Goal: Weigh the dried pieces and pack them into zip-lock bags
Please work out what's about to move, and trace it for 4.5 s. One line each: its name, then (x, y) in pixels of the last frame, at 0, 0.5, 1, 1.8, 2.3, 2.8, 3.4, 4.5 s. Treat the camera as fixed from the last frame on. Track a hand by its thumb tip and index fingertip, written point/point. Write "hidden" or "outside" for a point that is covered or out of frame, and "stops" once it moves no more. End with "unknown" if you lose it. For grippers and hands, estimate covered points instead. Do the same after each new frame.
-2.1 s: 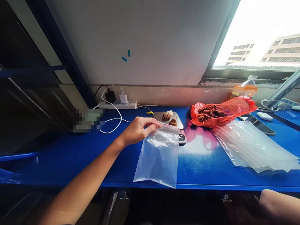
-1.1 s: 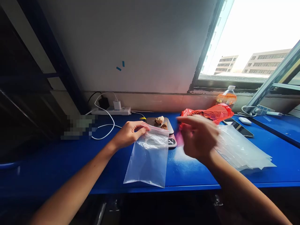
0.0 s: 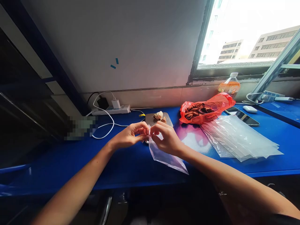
clear zip-lock bag: (165, 155) (158, 168) (136, 162) (132, 181) (139, 179) (131, 174) (137, 173) (141, 162)
brown dried piece: (160, 123) (160, 123) (160, 123) (160, 123) (160, 123) (160, 123) (159, 125) (138, 164)
left hand: (151, 138)/(146, 137) (150, 133)/(147, 133) (144, 135)/(144, 133) (137, 137)/(130, 141) (140, 140)/(139, 145) (141, 136)/(142, 140) (147, 133)/(146, 137) (144, 127)/(144, 131)
right hand: (152, 135)/(152, 136) (151, 134)/(153, 135) (159, 132)/(161, 132) (162, 164)/(159, 148) unknown

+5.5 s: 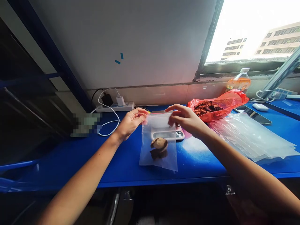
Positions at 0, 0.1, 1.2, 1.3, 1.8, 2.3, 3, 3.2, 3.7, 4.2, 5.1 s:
clear zip-lock bag: (159, 141) (160, 140) (169, 161) (168, 160) (162, 139) (134, 111) (122, 125) (120, 127) stops
brown dried piece: (158, 153) (159, 152) (168, 174) (167, 173) (158, 151) (138, 129) (122, 136) (119, 138) (119, 138) hidden hidden
pale rounded dried piece: (159, 144) (161, 143) (172, 161) (171, 159) (160, 142) (139, 122) (126, 129) (123, 130) (123, 130) hidden hidden
curled brown dried piece: hidden hidden hidden hidden hidden hidden hidden (213, 101) (204, 96) (158, 122) (155, 124)
left hand: (150, 116)/(148, 115) (149, 117)/(148, 114) (159, 126)/(156, 128) (159, 125)/(154, 128) (144, 111)/(133, 121) (115, 105)/(103, 111) unknown
right hand: (170, 119)/(165, 114) (172, 119)/(166, 113) (165, 129)/(157, 122) (165, 128)/(158, 121) (170, 116)/(165, 108) (191, 102)/(184, 95) (207, 108)/(212, 103) (214, 103)/(214, 99) (206, 96)/(204, 93) (161, 129)/(156, 120) (158, 125)/(157, 124)

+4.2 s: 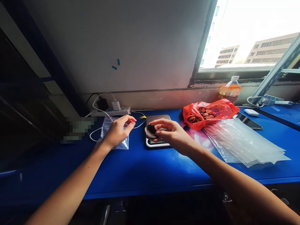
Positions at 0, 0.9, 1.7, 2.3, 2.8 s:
left hand: (136, 123)/(136, 122) (146, 135)/(147, 134) (146, 128)/(147, 129) (146, 132)/(148, 131) (145, 133)/(147, 133)
right hand: (155, 135)/(151, 126) (153, 131)/(151, 130) (152, 131)/(154, 134) stops

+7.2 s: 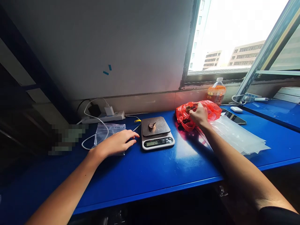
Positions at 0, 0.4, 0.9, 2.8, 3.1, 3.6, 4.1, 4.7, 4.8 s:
flat tan and dark dried piece: (189, 109) (178, 102) (160, 123) (158, 125) stops
large blackish dried piece: hidden hidden hidden hidden hidden (195, 100) (170, 114) (147, 124) (140, 121)
left hand: (136, 141)/(140, 138) (134, 138)/(139, 133) (124, 132)/(135, 130) (165, 143)/(162, 144) (165, 119)/(157, 120) (153, 117)/(156, 117) (143, 120)/(144, 120) (144, 127)/(142, 126) (138, 123)/(136, 122)
right hand: (190, 111)/(191, 107) (182, 108)/(183, 102) (159, 124)/(162, 123) (197, 113)/(195, 110) (197, 113)/(194, 110) (198, 102)/(193, 100) (175, 112)/(172, 111) (157, 125)/(157, 124) (163, 119)/(162, 118)

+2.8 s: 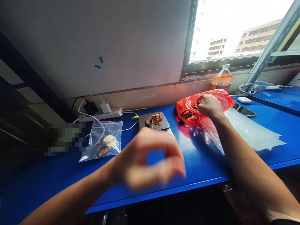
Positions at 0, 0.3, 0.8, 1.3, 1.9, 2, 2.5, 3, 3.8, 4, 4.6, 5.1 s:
large blackish dried piece: hidden hidden (197, 92) (168, 109) (142, 122) (135, 118) (145, 133) (146, 128) (147, 130) (147, 130) (149, 133) (147, 129)
left hand: (162, 142)/(160, 143) (164, 114)/(156, 116) (151, 114)/(155, 112) (140, 117)/(141, 117) (139, 125)/(138, 124) (133, 121)/(132, 120) (144, 134)/(143, 128) (148, 133)/(146, 130) (148, 135)/(146, 136) (148, 136)/(149, 137) (148, 139)/(150, 140) (145, 135)/(150, 134)
right hand: (200, 107)/(197, 103) (200, 106)/(196, 103) (201, 94)/(194, 92) (174, 107)/(171, 106) (153, 122)/(153, 122) (160, 115)/(159, 115) (150, 137)/(145, 133) (151, 130)/(144, 119) (151, 132)/(143, 126) (150, 133)/(143, 129) (151, 135)/(148, 137) (150, 133)/(146, 127)

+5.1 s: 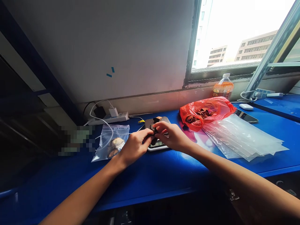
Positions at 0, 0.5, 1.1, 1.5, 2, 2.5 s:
large blackish dried piece: (154, 131) (154, 128) (150, 130) (150, 133) (202, 95) hidden
left hand: (153, 137)/(157, 136) (155, 135)/(155, 133) (152, 130)/(149, 128) (153, 133)/(150, 131) (153, 132)/(153, 128) (151, 130)/(152, 127)
right hand: (157, 135)/(153, 130) (156, 132)/(152, 124) (166, 125)/(160, 127) (154, 137)/(155, 137) (203, 98)/(203, 99) (202, 106)/(204, 107)

